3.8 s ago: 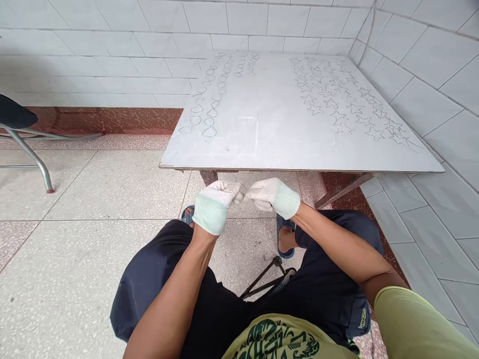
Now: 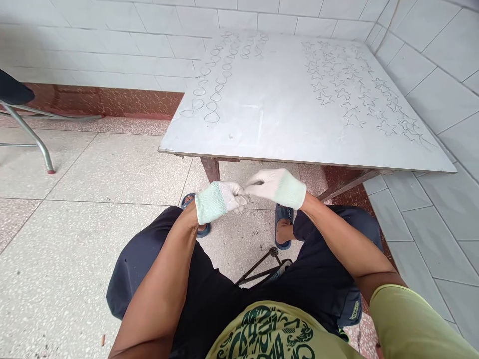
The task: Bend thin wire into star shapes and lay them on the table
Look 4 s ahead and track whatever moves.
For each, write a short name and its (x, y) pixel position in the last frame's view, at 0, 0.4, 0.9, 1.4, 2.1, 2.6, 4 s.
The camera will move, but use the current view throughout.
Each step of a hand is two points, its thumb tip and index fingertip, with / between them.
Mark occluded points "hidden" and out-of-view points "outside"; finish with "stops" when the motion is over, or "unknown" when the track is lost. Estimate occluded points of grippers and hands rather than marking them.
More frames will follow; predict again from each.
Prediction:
thin metal wire: (245, 194) (250, 190) (254, 182) (252, 182) (252, 183) (253, 187) (247, 175)
left hand: (243, 200)/(240, 201) (243, 189)/(241, 187) (255, 183)/(251, 188) unknown
right hand: (247, 186)/(248, 190) (253, 179)/(256, 188) (257, 172)/(261, 181) (256, 173)/(260, 182) (257, 175)/(260, 183) (257, 176)/(256, 184) (252, 181)/(255, 188)

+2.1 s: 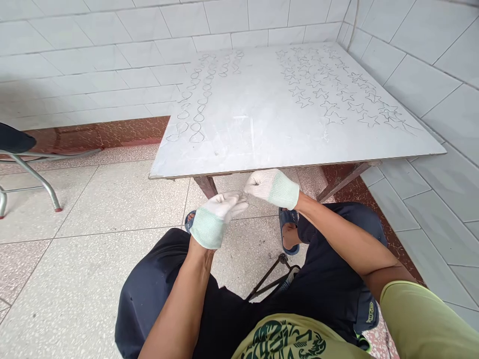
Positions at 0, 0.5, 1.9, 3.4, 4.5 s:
thin metal wire: (244, 195) (245, 199) (238, 188) (230, 195) (226, 196)
left hand: (240, 194)/(238, 196) (246, 199)/(243, 200) (236, 193)/(235, 199) (223, 190)/(227, 197) (222, 190)/(225, 197)
right hand: (248, 187)/(252, 194) (247, 188)/(249, 195) (244, 193)/(249, 199) (231, 195)/(240, 206) (228, 201)/(233, 209)

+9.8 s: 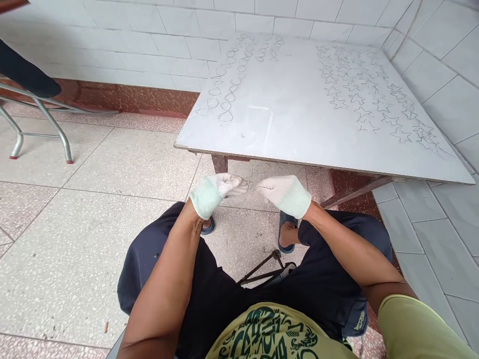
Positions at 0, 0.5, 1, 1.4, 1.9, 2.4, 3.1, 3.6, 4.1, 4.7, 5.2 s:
thin metal wire: (251, 186) (252, 186) (251, 189) (254, 185) (258, 178) stops
right hand: (262, 186)/(259, 197) (255, 184)/(253, 192) (250, 187)/(251, 190) (252, 180)/(252, 181) (262, 167)/(260, 178) (268, 170)/(265, 182) (253, 183)/(255, 190) (257, 183)/(260, 191) (259, 182)/(264, 189) (260, 183)/(252, 181) (260, 181)/(259, 185)

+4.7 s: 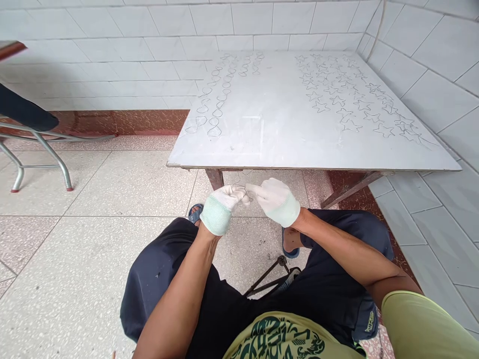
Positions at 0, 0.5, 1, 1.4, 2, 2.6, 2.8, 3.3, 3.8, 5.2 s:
thin metal wire: (246, 188) (248, 189) (249, 189) (250, 190) (248, 189) (241, 191) (241, 194) (240, 195) (236, 182) (253, 197)
left hand: (248, 190)/(246, 200) (244, 191)/(246, 197) (246, 192)/(246, 196) (247, 190)/(248, 197) (246, 191)/(246, 196) (237, 189)/(235, 191) (238, 191)/(235, 196) (236, 194)/(235, 199) (223, 177)/(235, 185) (250, 206)/(247, 208)
right hand: (254, 192)/(247, 190) (254, 189)/(254, 193) (254, 188)/(257, 194) (254, 191)/(258, 195) (254, 191)/(246, 183) (244, 193)/(240, 194) (243, 193)/(244, 202) (243, 195)/(245, 203) (246, 189)/(249, 199) (250, 192)/(253, 198)

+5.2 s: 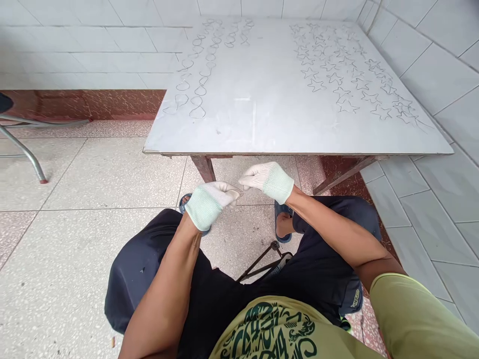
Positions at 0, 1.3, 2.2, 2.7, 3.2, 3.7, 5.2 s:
thin metal wire: (242, 186) (241, 184) (231, 185) (225, 186) (228, 185) (230, 184) (232, 188)
left hand: (240, 195)/(236, 198) (240, 187)/(238, 191) (222, 180)/(225, 182) (215, 180)/(217, 182) (221, 178)/(223, 181) (226, 180)/(227, 187) (228, 185)/(223, 194)
right hand: (239, 181)/(242, 188) (242, 168)/(242, 177) (241, 188)/(238, 188) (233, 197)/(229, 208) (233, 192)/(232, 199) (232, 187)/(234, 192) (235, 191)/(238, 193)

